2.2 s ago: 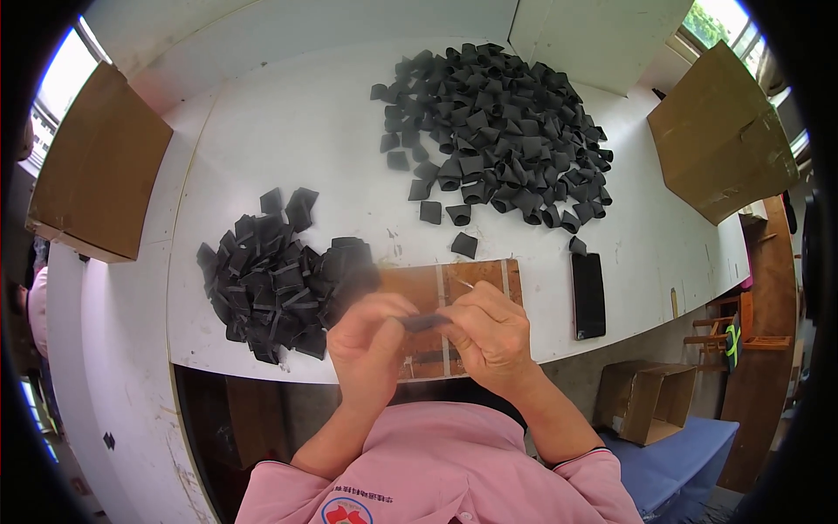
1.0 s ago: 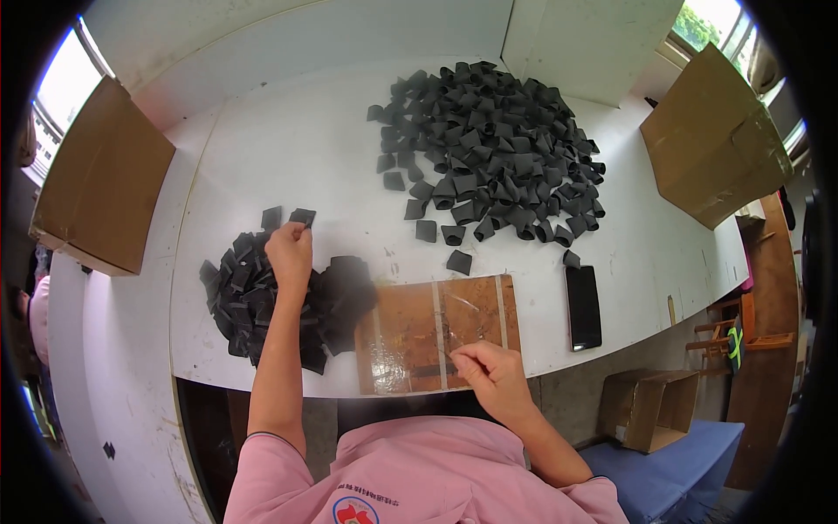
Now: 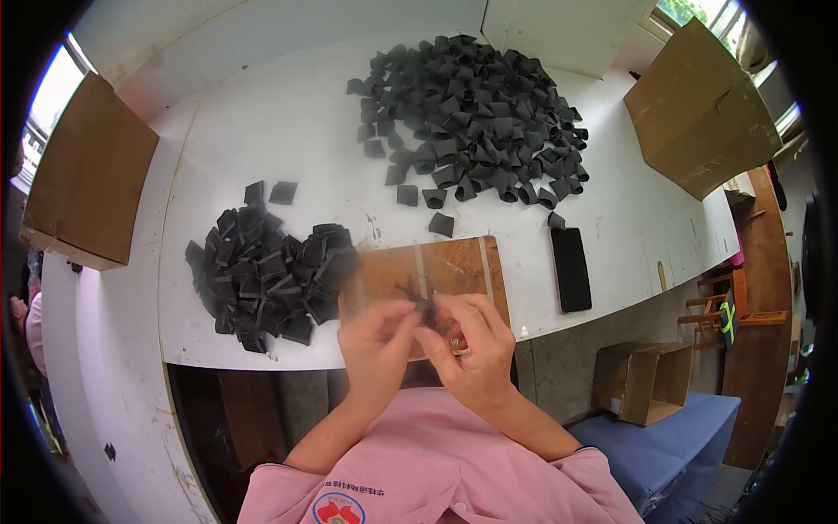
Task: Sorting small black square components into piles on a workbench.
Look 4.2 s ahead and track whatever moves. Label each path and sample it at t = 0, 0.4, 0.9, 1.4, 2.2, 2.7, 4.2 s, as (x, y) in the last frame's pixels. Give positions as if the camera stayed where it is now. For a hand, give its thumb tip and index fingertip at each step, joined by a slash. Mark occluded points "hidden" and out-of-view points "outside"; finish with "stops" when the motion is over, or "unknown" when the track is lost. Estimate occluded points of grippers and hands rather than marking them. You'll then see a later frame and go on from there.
small black fabric sleeve: (426, 312) (421, 310) (402, 306) (385, 281) (372, 273) (395, 274) (376, 280)
left hand: (410, 311)/(410, 309) (412, 316)/(404, 305) (379, 303)/(382, 277) (361, 274)/(376, 258) (338, 270)/(347, 269) (358, 273)/(366, 268) (342, 287)/(344, 293)
right hand: (430, 327)/(441, 308) (432, 312)/(435, 301) (416, 297)/(421, 316) (402, 253)/(406, 281) (402, 293)/(415, 264) (408, 303)/(422, 258) (404, 290)/(401, 269)

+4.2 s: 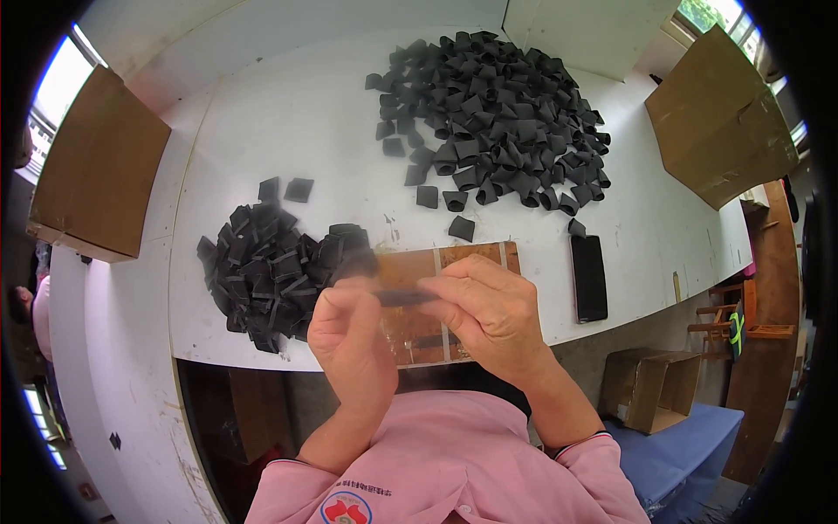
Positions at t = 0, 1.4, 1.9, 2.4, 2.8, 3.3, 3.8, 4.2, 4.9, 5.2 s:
small black fabric sleeve: (299, 190) (327, 244) (450, 362) (439, 345) (433, 334) (415, 326) (424, 301) (448, 298) (415, 294) (413, 293)
left hand: (365, 298)/(366, 304) (328, 227)/(332, 229) (421, 356)/(428, 341) (434, 344)/(432, 342) (421, 338)/(417, 324) (384, 315)/(403, 288) (390, 287)/(404, 271) (425, 296)/(427, 269) (383, 293)/(386, 291) (381, 297)/(383, 295)
right hand: (428, 302)/(426, 281) (449, 338)/(450, 333) (456, 327)/(449, 329) (444, 341)/(455, 326) (443, 332)/(447, 322) (439, 286)/(439, 311) (435, 272)/(434, 299) (437, 313)/(460, 281) (437, 300)/(446, 291) (436, 292)/(443, 277)

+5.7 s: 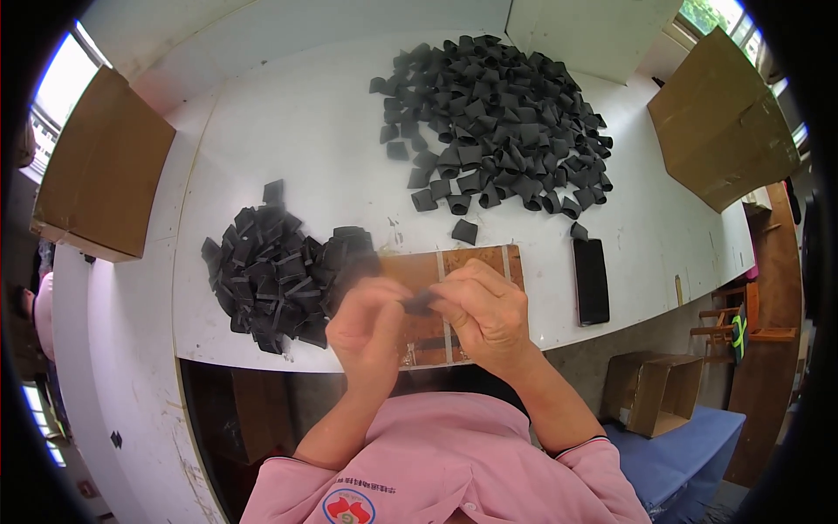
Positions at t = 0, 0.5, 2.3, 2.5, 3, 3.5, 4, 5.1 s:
small black fabric sleeve: (419, 303) hidden (458, 225) stops
small black fabric sleeve: (274, 191) (277, 192) (436, 350) (437, 346) (432, 306) (427, 306) (418, 303) hidden
small black fabric sleeve: hidden hidden (293, 206) (293, 206) (293, 206) (293, 206) (293, 206) (362, 258)
left hand: (401, 304)/(399, 304) (272, 196)/(261, 199) (425, 342)/(421, 331) (421, 337)/(419, 325) (406, 296)/(413, 278) (397, 286)/(401, 285) (386, 291)/(398, 295) (359, 259)/(359, 250)
right hand: (433, 307)/(442, 296) (515, 255)/(504, 250) (445, 338)/(446, 329) (455, 334)/(450, 342) (445, 277)/(445, 301) (430, 319)/(449, 291) (443, 304)/(442, 290) (425, 351)/(432, 342)

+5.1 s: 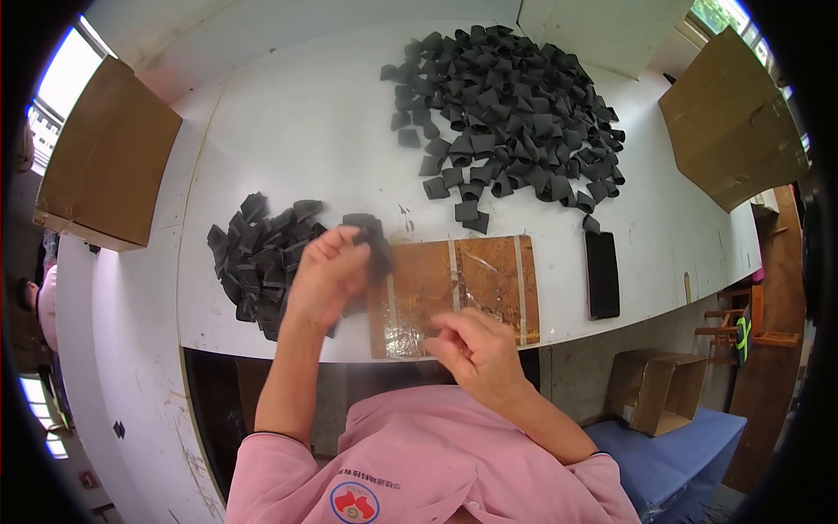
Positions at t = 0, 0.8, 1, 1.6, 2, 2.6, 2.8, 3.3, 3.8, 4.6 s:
small black fabric sleeve: (367, 246) (452, 324) (451, 310) (457, 324) (440, 288) (456, 293) (448, 296) (425, 285) (438, 283) (499, 215)
small black fabric sleeve: (308, 208) (308, 208) (308, 208) (308, 208) (308, 208) (308, 208) (308, 208) (308, 208) (308, 208) (418, 315)
left hand: (364, 247)/(364, 238) (443, 327)/(439, 326) (438, 315)/(436, 311) (434, 315)/(433, 306) (404, 286)/(421, 266) (449, 297)/(443, 255) (433, 294)/(430, 282) (398, 284)/(405, 280) (408, 273)/(411, 277) (419, 337)/(430, 327)
right hand: (433, 342)/(440, 332) (449, 348)/(462, 324) (459, 320)/(458, 312) (473, 314)/(471, 330) (457, 269)/(457, 297) (462, 285)/(477, 266) (434, 322)/(460, 279) (444, 296)/(453, 285) (448, 288)/(454, 285) (446, 306)/(435, 314)

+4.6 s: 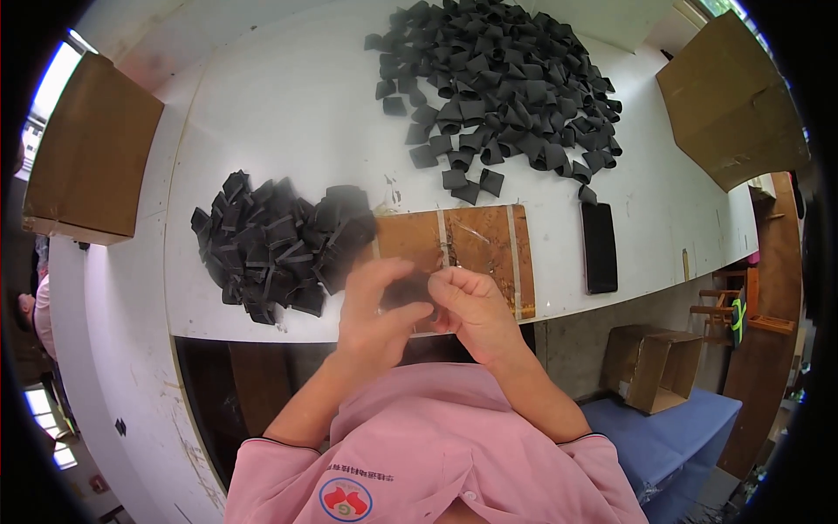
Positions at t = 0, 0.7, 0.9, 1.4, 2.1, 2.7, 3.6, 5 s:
small black fabric sleeve: (407, 290) (437, 291) (426, 280) (434, 299) (430, 277) (438, 274) (436, 253) (422, 257)
left hand: (410, 313)/(421, 302) (421, 311)/(417, 297) (415, 298)/(413, 294) (410, 297)/(410, 280) (398, 264)/(408, 249) (434, 266)/(428, 242) (443, 261)/(431, 244) (436, 268)/(431, 258)
right hand: (437, 280)/(426, 288) (454, 279)/(445, 283) (451, 288)/(463, 272) (440, 290)/(440, 279) (440, 249)/(444, 272) (423, 293)/(446, 250) (446, 265)/(456, 246) (452, 266)/(458, 250)

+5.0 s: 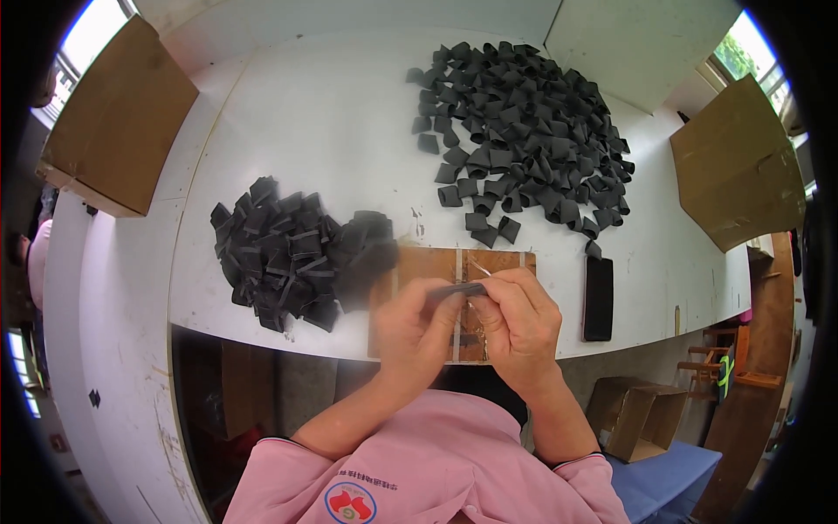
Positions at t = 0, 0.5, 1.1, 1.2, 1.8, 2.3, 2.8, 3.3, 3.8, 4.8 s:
small black fabric sleeve: (458, 290) (571, 156) hidden hidden hidden hidden hidden hidden hidden hidden
small black fabric sleeve: hidden hidden (393, 286) (427, 308) (473, 360) (470, 329) (467, 317) (461, 312) (456, 327) (475, 332)
left hand: (461, 301)/(456, 291) (357, 229)/(345, 219) (380, 279)/(381, 275) (416, 315)/(420, 305) (468, 341)/(471, 338) (470, 339)/(464, 336) (461, 319)/(456, 316) (457, 323)/(451, 322) (444, 320)/(437, 310) (459, 328)/(450, 326)
right hand: (475, 301)/(483, 287) (586, 196)/(564, 192) (426, 336)/(432, 322) (428, 330)/(435, 315) (487, 346)/(480, 315) (460, 345)/(471, 331) (474, 324)/(476, 315) (478, 329)/(484, 318) (470, 317)/(473, 307) (505, 323)/(492, 338)

